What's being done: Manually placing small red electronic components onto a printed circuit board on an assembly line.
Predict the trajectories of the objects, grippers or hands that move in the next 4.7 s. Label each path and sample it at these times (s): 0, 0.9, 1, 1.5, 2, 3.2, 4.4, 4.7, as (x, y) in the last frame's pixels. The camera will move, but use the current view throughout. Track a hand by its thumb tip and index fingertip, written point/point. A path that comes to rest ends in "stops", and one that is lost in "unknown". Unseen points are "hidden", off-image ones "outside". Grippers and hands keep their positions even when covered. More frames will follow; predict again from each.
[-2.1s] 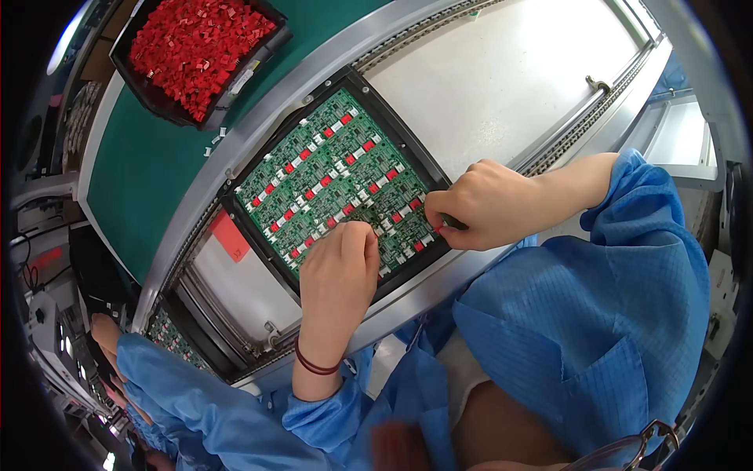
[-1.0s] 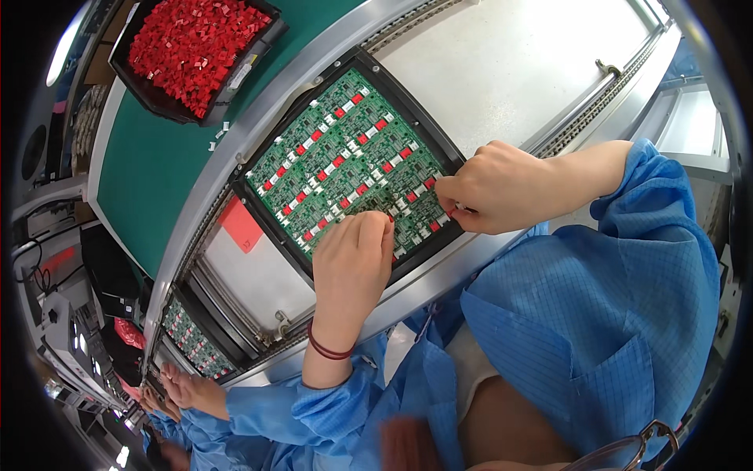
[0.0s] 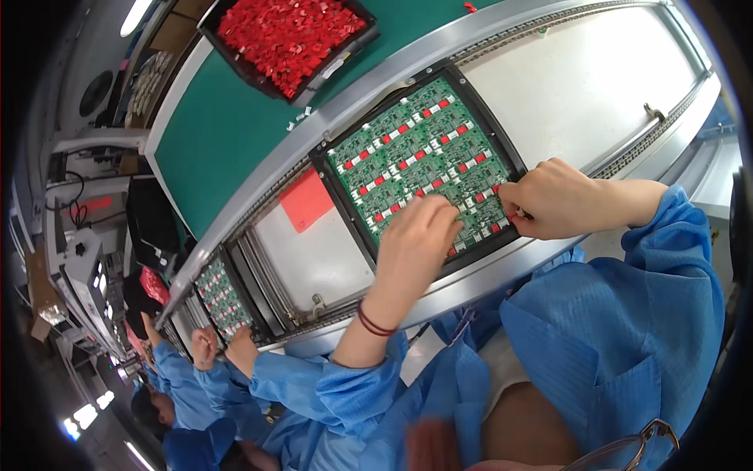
small red electronic component: (511, 219) (511, 216) (512, 215) (450, 211) (472, 237) (471, 242) (476, 221) (477, 220)
left hand: (455, 224)/(449, 215) (349, 182)/(337, 186) (348, 184)/(338, 190) (352, 188)/(343, 196) (348, 193)/(339, 201) (336, 202)/(328, 210) (342, 193)/(334, 200) (342, 191)/(336, 198)
right hand: (521, 216)/(521, 210) (519, 210)/(518, 203) (519, 208)/(512, 200) (480, 205)/(467, 202) (478, 242)/(477, 232) (478, 241)/(476, 234) (485, 219)/(486, 216) (487, 217)/(487, 214)

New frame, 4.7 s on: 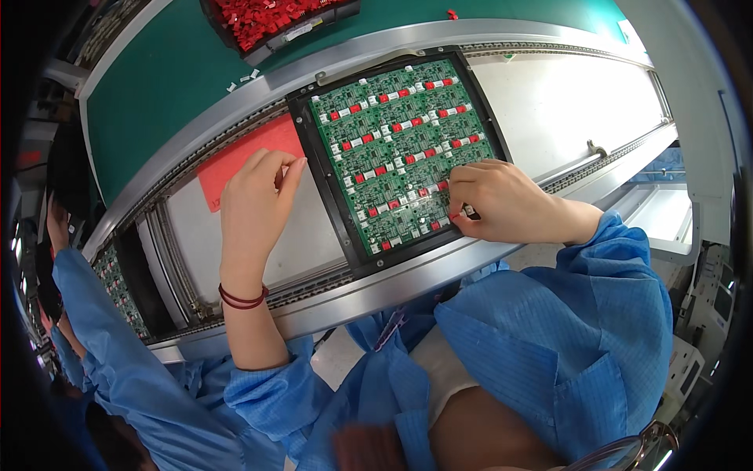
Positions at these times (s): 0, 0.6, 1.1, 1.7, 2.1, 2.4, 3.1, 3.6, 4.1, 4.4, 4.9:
small red electronic component: (453, 217) (452, 215) (455, 183) hidden hidden hidden hidden hidden hidden hidden hidden
small red electronic component: hidden hidden hidden hidden hidden hidden (366, 135) (433, 222) (417, 222) stops
left hand: (301, 164)/(288, 173) (299, 167)/(287, 173) (314, 168)/(303, 172) (326, 156)/(314, 159) (325, 148)/(315, 149) (321, 148)/(313, 149) (303, 186)/(296, 185) (303, 184)/(295, 185) (294, 187)/(287, 188) unknown
right hand: (465, 215)/(465, 211) (466, 214)/(469, 213) (469, 195)/(477, 191) (291, 9)/(280, 5) outside outside (379, 142)/(362, 131) (442, 225)/(433, 216) (424, 226)/(424, 220) stops

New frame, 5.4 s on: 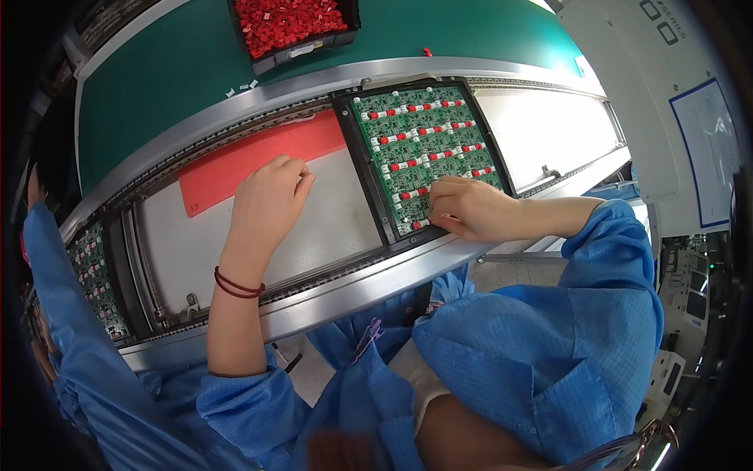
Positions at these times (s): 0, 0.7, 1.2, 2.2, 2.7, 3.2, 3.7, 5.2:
green circuit board panel in black tray: (426, 158) (426, 158) (426, 158) (426, 158) (426, 158) (426, 158) (426, 158) (440, 149)
left hand: (308, 179)/(299, 177) (302, 183)/(293, 184) (298, 186)/(289, 188) (286, 192)/(279, 192) (283, 193)/(276, 193) (279, 199)/(272, 197) (274, 202)/(266, 198) (225, 211)/(221, 208)
right hand: (441, 225)/(441, 222) (444, 224)/(442, 222) (451, 196)/(452, 188) (426, 167)/(428, 164) (432, 162)/(430, 157) (409, 90)/(408, 87) (405, 93)/(406, 91) (407, 139)/(435, 126)

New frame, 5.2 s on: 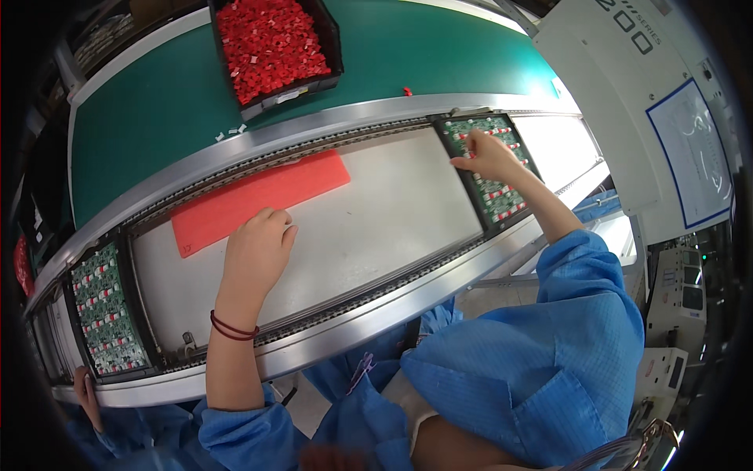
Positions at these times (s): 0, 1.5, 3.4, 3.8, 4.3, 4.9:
green circuit board panel in black tray: (492, 168) (494, 198) stops
green circuit board panel in black tray: (107, 311) (83, 331) (117, 301) stops
handful of small red components: hidden (177, 88) (110, 301) (106, 313) (101, 282) (107, 293)
left hand: (290, 231)/(283, 228) (175, 267)/(165, 264) (112, 300)/(122, 292) (108, 297)/(118, 281) (103, 285)/(113, 270) (102, 282)/(106, 264)
right hand: (454, 164)/(474, 152) (186, 107)/(174, 94) (114, 318)/(113, 307) (108, 313)/(99, 300) (104, 295)/(105, 285) (102, 307)/(104, 300)

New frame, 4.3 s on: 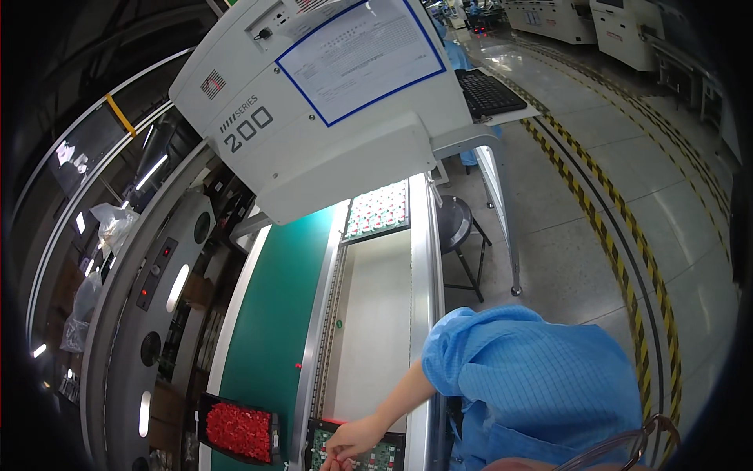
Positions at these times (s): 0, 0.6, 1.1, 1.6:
left hand: (337, 460)/(335, 451) (337, 467)/(329, 459) outside outside/(315, 469)
right hand: (342, 459)/(337, 456) (346, 461)/(344, 457) (355, 470)/(349, 470) (358, 462)/(354, 465)

